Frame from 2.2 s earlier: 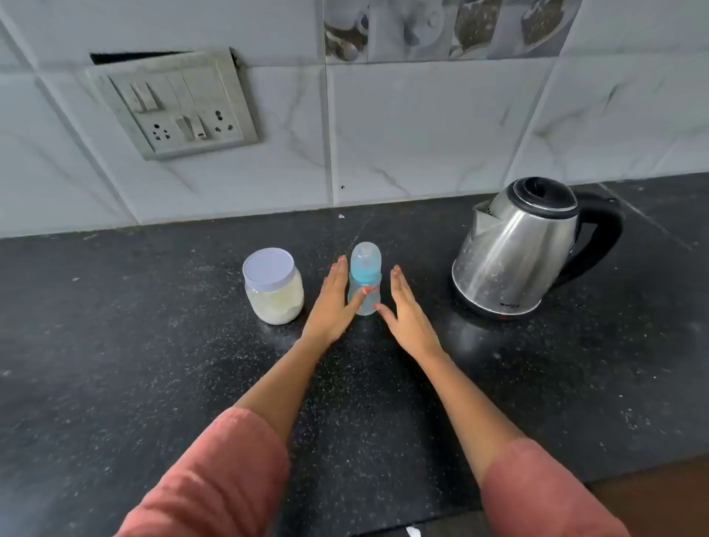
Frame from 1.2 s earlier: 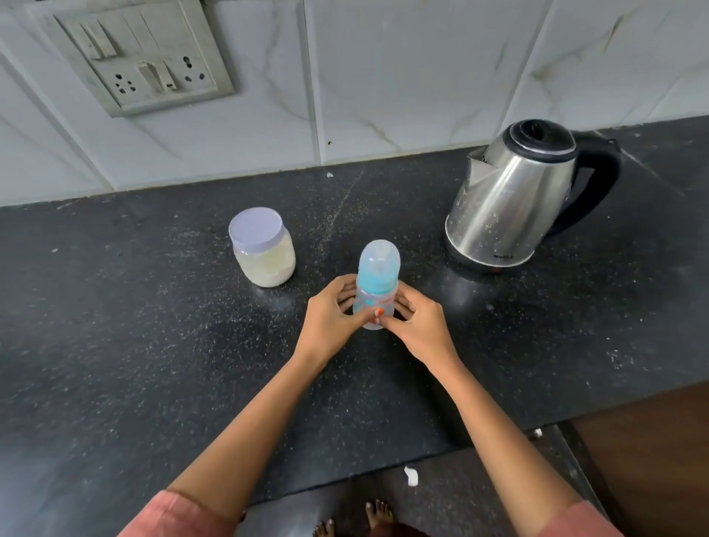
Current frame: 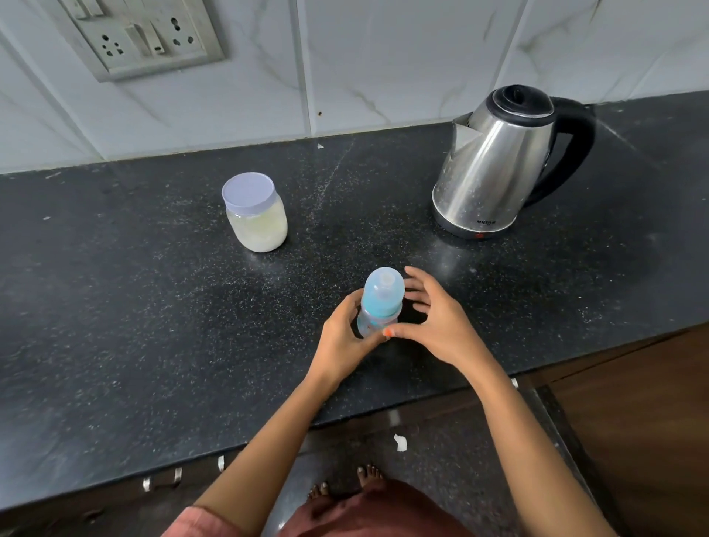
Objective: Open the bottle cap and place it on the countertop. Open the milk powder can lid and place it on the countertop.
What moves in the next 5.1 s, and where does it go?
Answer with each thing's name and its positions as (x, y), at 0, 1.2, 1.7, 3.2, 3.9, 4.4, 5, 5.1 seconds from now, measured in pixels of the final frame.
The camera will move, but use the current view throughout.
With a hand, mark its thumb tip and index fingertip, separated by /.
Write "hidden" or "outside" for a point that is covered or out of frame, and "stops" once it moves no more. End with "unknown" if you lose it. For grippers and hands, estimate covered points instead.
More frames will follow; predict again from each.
clear patterned baby bottle: (377, 323) (378, 327) (377, 326) (379, 325) (380, 315) (381, 313) (378, 307) (378, 307)
blue bottle cap with clear dome: (382, 292) (378, 295) (377, 303) (384, 291) (456, 278) stops
left hand: (390, 331)/(372, 289) (391, 331)/(382, 297) (393, 329)/(379, 301) (393, 330)/(383, 291) (391, 333)/(384, 293) (392, 334)/(378, 290) (303, 279)/(290, 257) (282, 266)/(263, 246)
right hand: (381, 332)/(401, 267) (368, 322)/(352, 285) (383, 319)/(360, 300) (387, 302)/(360, 275) (453, 288)/(449, 255) (450, 294)/(451, 254) (362, 259)/(357, 240) (341, 252)/(338, 231)

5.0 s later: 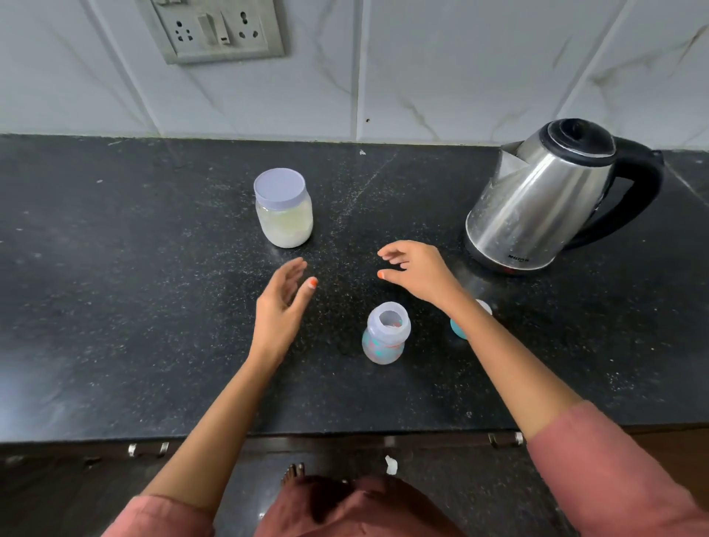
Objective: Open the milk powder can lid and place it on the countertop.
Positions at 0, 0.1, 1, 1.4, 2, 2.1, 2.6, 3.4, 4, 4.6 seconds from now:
clear milk powder jar: (286, 219) (286, 219) (286, 221) (277, 242) (266, 323) (266, 327) (258, 327) (254, 328) (256, 327) (249, 330)
lavender jar lid: (280, 187) (280, 187) (282, 188) (274, 206) (263, 287) (263, 292) (254, 293) (242, 295) stops
left hand: (314, 282)/(306, 259) (297, 266)/(283, 243) (285, 228)/(272, 192) (277, 250)/(266, 203) (259, 341)/(258, 276) (261, 345)/(258, 280) (266, 344)/(258, 277) (284, 342)/(260, 277) (280, 341)/(264, 280) (287, 342)/(261, 278)
right hand: (379, 273)/(377, 253) (358, 263)/(360, 241) (297, 234)/(301, 189) (292, 258)/(300, 203) (273, 339)/(296, 272) (273, 344)/(296, 277) (271, 333)/(303, 260) (244, 316)/(246, 261) (244, 320)/(237, 269) (244, 320)/(248, 270)

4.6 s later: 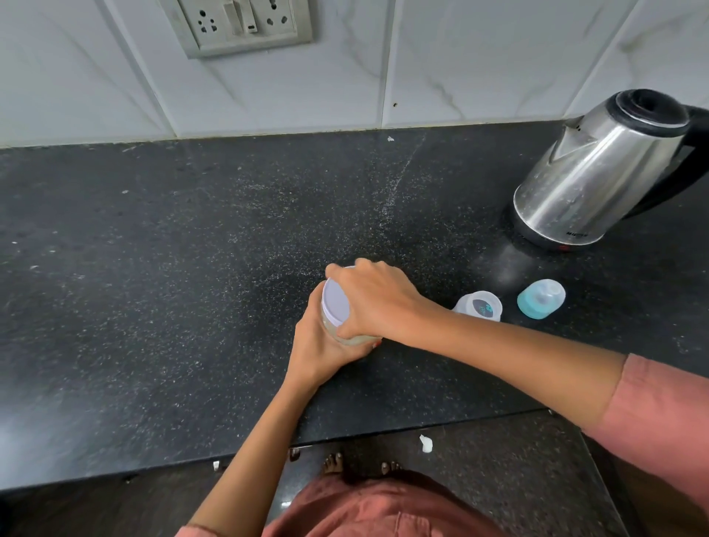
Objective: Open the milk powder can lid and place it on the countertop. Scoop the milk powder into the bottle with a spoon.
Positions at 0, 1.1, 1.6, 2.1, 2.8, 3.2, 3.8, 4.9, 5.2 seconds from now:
clear milk powder jar: (345, 333) (348, 331) (350, 332) (350, 330) (357, 315) (357, 311) (357, 311) (353, 318) (353, 319)
lavender jar lid: (338, 301) (345, 309) (345, 309) (344, 301) (355, 267) (352, 241) (345, 255) stops
right hand: (337, 324)/(330, 272) (357, 335)/(308, 286) (360, 327)/(311, 291) (345, 325)/(316, 266) (355, 295)/(328, 238) (355, 266)/(339, 219) (351, 275)/(335, 230) (357, 293)/(350, 281) (361, 287)/(363, 294)

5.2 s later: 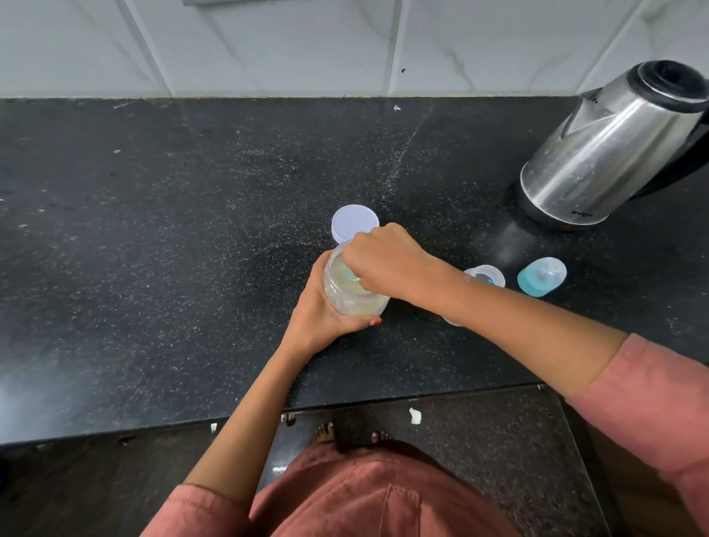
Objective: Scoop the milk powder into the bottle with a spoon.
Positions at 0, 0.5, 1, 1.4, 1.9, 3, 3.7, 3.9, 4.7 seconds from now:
pale green measuring scoop: (351, 278) (357, 279) (364, 281) (366, 289) hidden (352, 299) (366, 279) (371, 273) (378, 265)
left hand: (381, 319)/(351, 247) (380, 320)/(349, 248) (381, 318)/(348, 246) (380, 317)/(346, 247) (380, 318)/(349, 249) (381, 317)/(346, 247) (381, 318)/(351, 246) (381, 318)/(353, 249) (372, 319)/(319, 260)
right hand: (365, 257)/(366, 264) (371, 277)/(354, 283) (368, 264)/(363, 263) (366, 281)/(362, 283) (347, 290)/(350, 288) (340, 290)/(347, 290) (378, 259)/(375, 256) (395, 255)/(392, 251) (407, 254)/(403, 250)

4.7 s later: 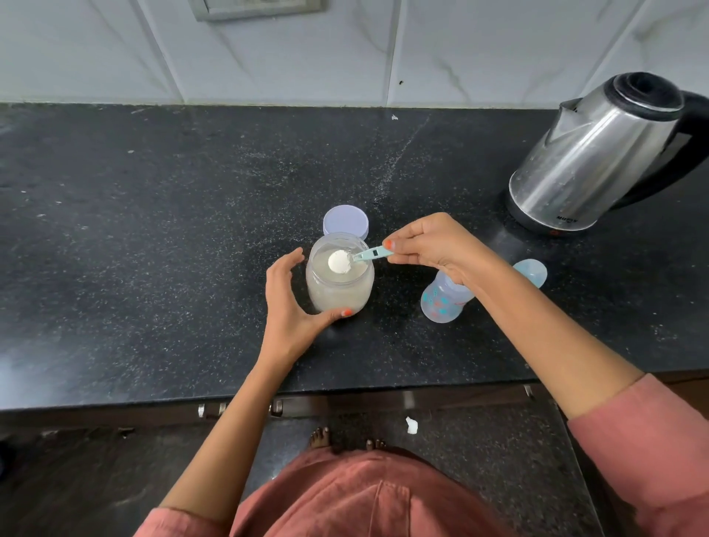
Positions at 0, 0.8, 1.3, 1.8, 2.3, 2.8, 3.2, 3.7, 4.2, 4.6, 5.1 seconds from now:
clear patterned baby bottle: (446, 297) (446, 297) (439, 298) (400, 326) (309, 301) (290, 279) (295, 273) (305, 270) stops
pale green measuring scoop: (358, 257) (360, 247) (358, 244) (358, 249) (351, 251) (353, 232) (343, 226) (340, 233) stops
left hand: (351, 309)/(304, 252) (456, 321)/(426, 267) (456, 316)/(437, 276) (421, 348)/(400, 301) (336, 322)/(306, 280) (313, 295)/(283, 250) (317, 289)/(286, 245) (327, 285)/(301, 248) (332, 285)/(309, 250) stops
right hand: (386, 248)/(383, 245) (390, 237)/(388, 234) (389, 234)/(388, 230) (386, 239)/(385, 235) (375, 242)/(373, 240) (383, 222)/(382, 219) (374, 216)/(371, 212) (368, 228)/(365, 221) (371, 243)/(380, 252) (369, 249)/(375, 257) (369, 251)/(375, 259)

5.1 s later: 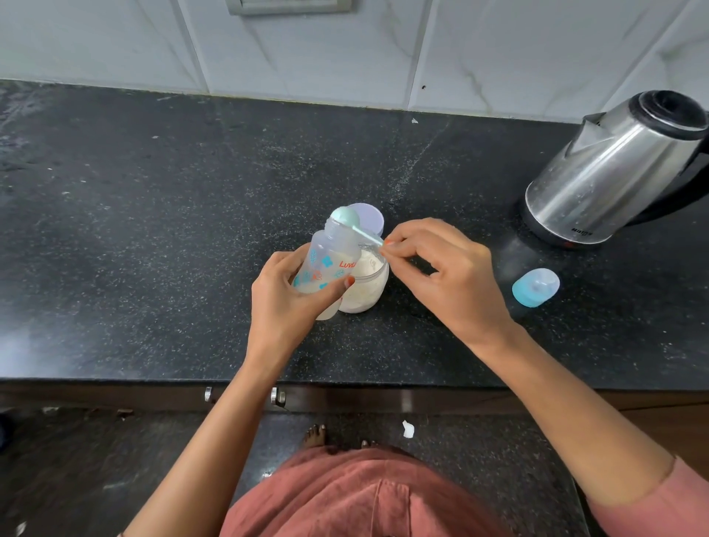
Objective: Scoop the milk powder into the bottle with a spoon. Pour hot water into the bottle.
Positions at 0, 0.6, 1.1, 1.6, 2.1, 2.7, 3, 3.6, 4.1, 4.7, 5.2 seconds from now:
clear patterned baby bottle: (327, 261) (326, 265) (304, 271) (301, 266) (331, 255) (479, 240) (515, 222) (523, 200) (519, 193) (498, 193) (471, 202)
pale green measuring scoop: (357, 227) (372, 222) (364, 258) (363, 274) stops
steel electric kettle: (617, 172) (617, 172) (617, 172) (617, 172) (617, 172) (617, 172) (617, 172) (617, 172) (620, 170) (623, 159) (618, 153)
left hand: (350, 276)/(329, 241) (349, 281)/(326, 242) (327, 287)/(306, 249) (323, 284)/(302, 244) (355, 276)/(336, 232) (497, 260)/(478, 218) (523, 242)/(520, 205) (531, 216)/(524, 182) (531, 206)/(516, 176) (512, 207)/(491, 177) (485, 217)/(466, 185)
right hand: (390, 246)/(396, 255) (405, 232)/(405, 228) (386, 252)/(381, 251) (359, 252)/(360, 248) (410, 247)/(404, 240) (532, 227)/(538, 217) (605, 198)/(612, 187) (702, 153)/outside (702, 152)/outside (699, 134)/outside (669, 118)/(687, 81)

